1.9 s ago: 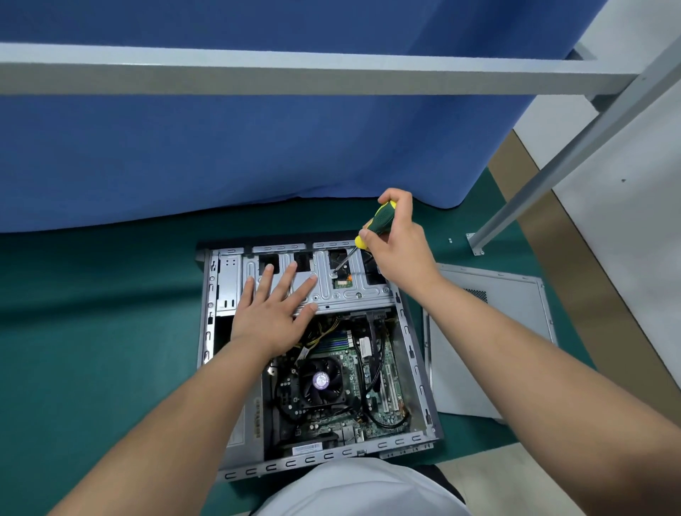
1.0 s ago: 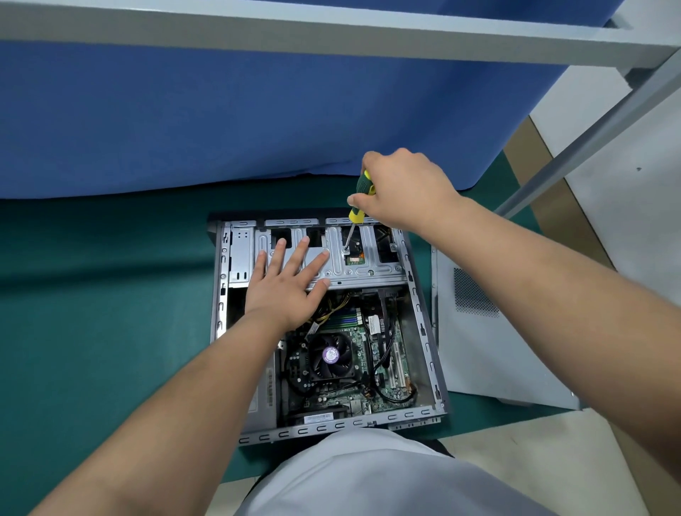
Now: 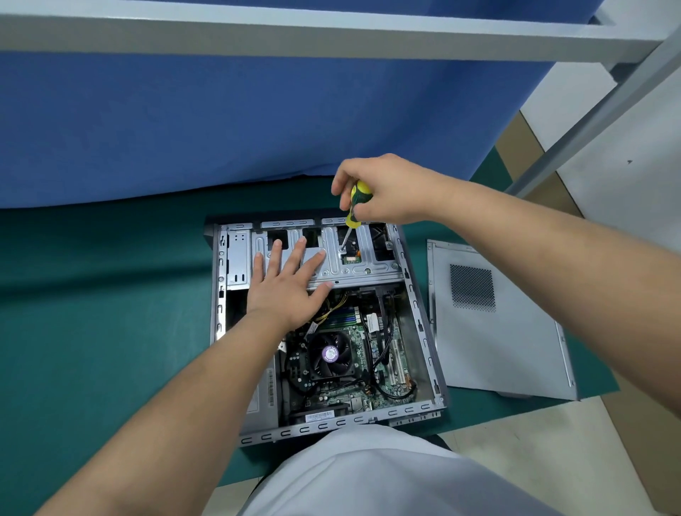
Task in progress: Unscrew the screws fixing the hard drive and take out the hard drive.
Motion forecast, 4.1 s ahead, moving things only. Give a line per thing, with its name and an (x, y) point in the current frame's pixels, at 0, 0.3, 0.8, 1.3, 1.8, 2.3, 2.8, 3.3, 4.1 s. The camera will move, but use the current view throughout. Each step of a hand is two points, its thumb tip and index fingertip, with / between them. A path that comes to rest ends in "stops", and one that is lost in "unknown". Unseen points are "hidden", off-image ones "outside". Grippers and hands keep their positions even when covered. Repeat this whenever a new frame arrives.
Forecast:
green and yellow screwdriver: (354, 217) (357, 215) (355, 219) (358, 213) (357, 214) (352, 214) (355, 211) (359, 215) (373, 213)
left hand: (334, 283)/(319, 247) (357, 297)/(316, 254) (353, 295)/(317, 256) (352, 294)/(316, 257) (352, 295)/(316, 258) (352, 296)/(316, 258) (352, 295)/(316, 257) (352, 295)/(316, 257) (339, 249)/(329, 239)
right hand: (356, 205)/(343, 192) (345, 179)/(372, 174) (349, 206)/(356, 189) (344, 188)/(373, 183) (356, 192)/(359, 186) (352, 210)/(342, 196) (345, 188)/(365, 179) (366, 210)/(355, 204) (383, 204)/(381, 192)

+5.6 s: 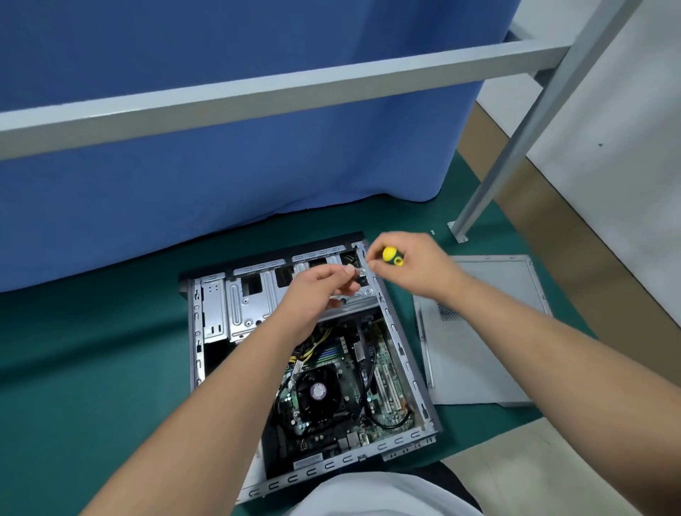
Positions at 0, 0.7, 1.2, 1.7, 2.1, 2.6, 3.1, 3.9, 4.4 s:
green and yellow screwdriver: (394, 259) (419, 260) (453, 241) (443, 232) (464, 259) (416, 236) (384, 258) (375, 243) (362, 245)
small silver screw: (354, 270) (391, 265) (411, 251) (428, 239) (439, 231) hidden hidden hidden hidden
left hand: (354, 269)/(361, 276) (388, 265)/(392, 275) (378, 245)/(366, 223) (379, 246)/(366, 225) (378, 247)/(367, 226) (399, 271)/(406, 278) (339, 303)/(339, 286) (323, 318)/(324, 289) (333, 328)/(324, 288)
right hand: (373, 265)/(369, 263) (395, 264)/(397, 263) (446, 243)/(441, 242) (442, 233)/(442, 234) (452, 221)/(454, 224) (421, 202)/(426, 191) (383, 245)/(401, 213) (376, 234)/(393, 207) (352, 212)/(383, 212)

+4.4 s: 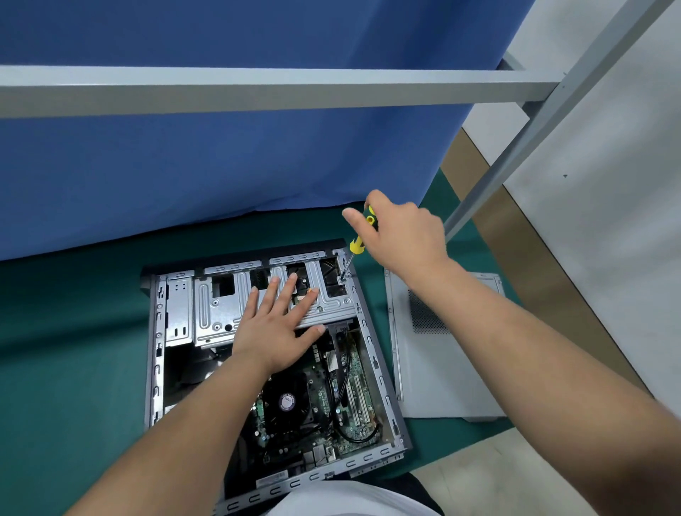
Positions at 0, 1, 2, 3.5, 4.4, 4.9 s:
left hand: (320, 324)/(314, 284) (314, 329)/(311, 283) (311, 327)/(319, 277) (310, 320)/(326, 275) stops
right hand: (352, 211)/(382, 214) (347, 221)/(366, 215) (341, 213)/(373, 207) (348, 225)/(358, 216) (370, 235)/(358, 223) (377, 229)/(369, 213)

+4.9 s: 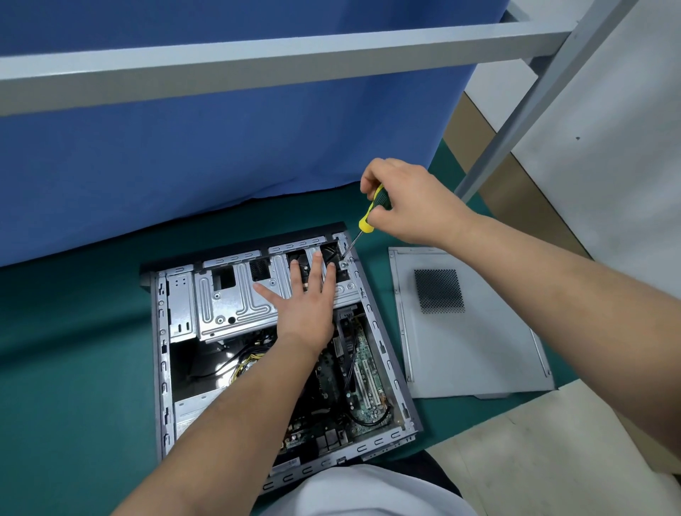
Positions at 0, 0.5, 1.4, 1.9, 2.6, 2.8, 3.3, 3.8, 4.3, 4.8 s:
green and yellow screwdriver: (367, 222) (397, 219) (405, 266) (399, 254) (372, 254) (369, 258) (408, 284) (434, 273) (428, 229) (421, 221)
small silver screw: (343, 263) (342, 266) hidden hidden (354, 263) (351, 262) (366, 251) (398, 233) (406, 228) (413, 223)
left hand: (314, 310)/(326, 261) (317, 310)/(327, 262) (319, 309)/(326, 263) (322, 308)/(327, 262) (327, 301)/(334, 258) (348, 268)/(358, 265) (370, 249)/(374, 255) (392, 229)/(389, 240) (356, 231)/(353, 218) (352, 232)/(350, 220)
right hand: (376, 212)/(367, 195) (374, 209)/(368, 206) (352, 262)/(350, 260) (347, 259)/(346, 252) (358, 261)/(359, 260) (351, 266)/(355, 263) (373, 250)/(369, 246) (400, 232)/(402, 234) (430, 229)/(426, 231) (424, 219)/(422, 219)

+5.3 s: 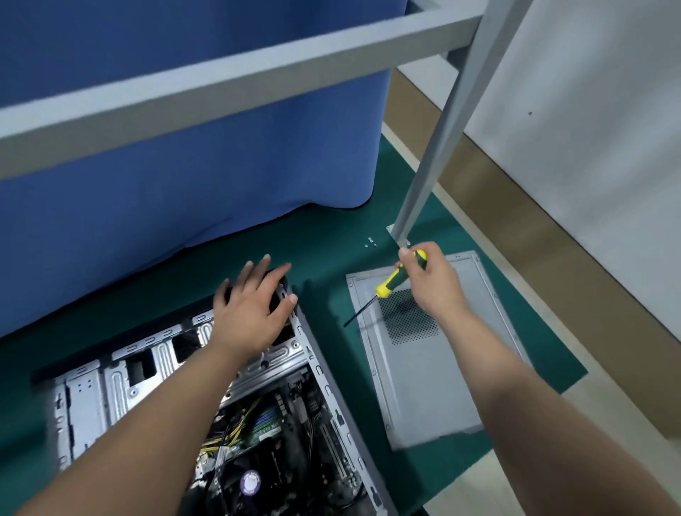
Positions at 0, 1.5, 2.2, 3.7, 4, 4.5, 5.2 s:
green and yellow screwdriver: (386, 288) (345, 328) stops
hard drive: hidden (248, 347) (273, 385) (218, 484) (190, 453) (164, 395) (164, 393)
left hand: (290, 296)/(284, 267) (223, 401)/(213, 359) (244, 421)/(244, 409) outside/(205, 501) (175, 495)/(170, 473) (199, 436)/(169, 410) (203, 427)/(172, 418)
right hand: (405, 251)/(408, 262) (284, 409)/(298, 392) (309, 423)/(307, 430) (276, 496)/(289, 455) (257, 460)/(265, 467) (228, 428)/(235, 456) (232, 418)/(231, 439)

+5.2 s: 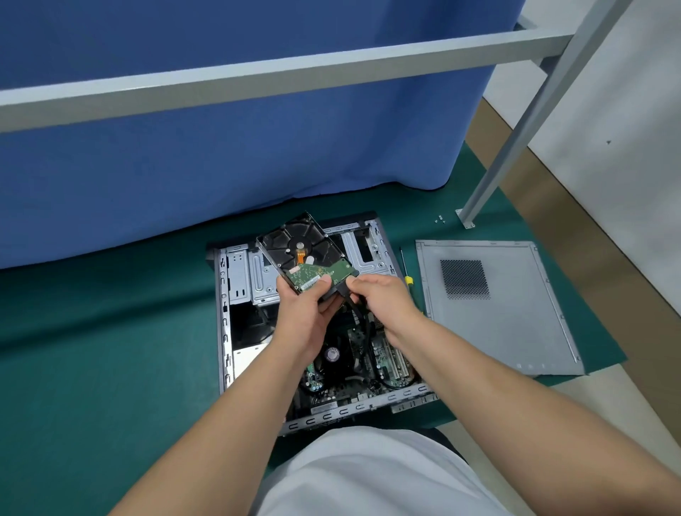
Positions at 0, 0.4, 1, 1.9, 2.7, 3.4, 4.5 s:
hard drive: (306, 256) (307, 258) (289, 261) (302, 256) (307, 254) (287, 261) (353, 247)
black SATA data cable: (364, 317) (365, 320) (370, 339) stops
left hand: (330, 279)/(310, 272) (329, 279)/(310, 272) (312, 281)/(293, 275) (327, 275)/(299, 265) (328, 271)/(308, 266) (299, 271)/(286, 263) (318, 241)/(322, 244)
right hand: (346, 281)/(345, 292) (345, 282)/(342, 292) (358, 287)/(347, 295) (335, 284)/(332, 295) (339, 281)/(336, 292) (334, 292)/(339, 256) (363, 273)/(401, 238)

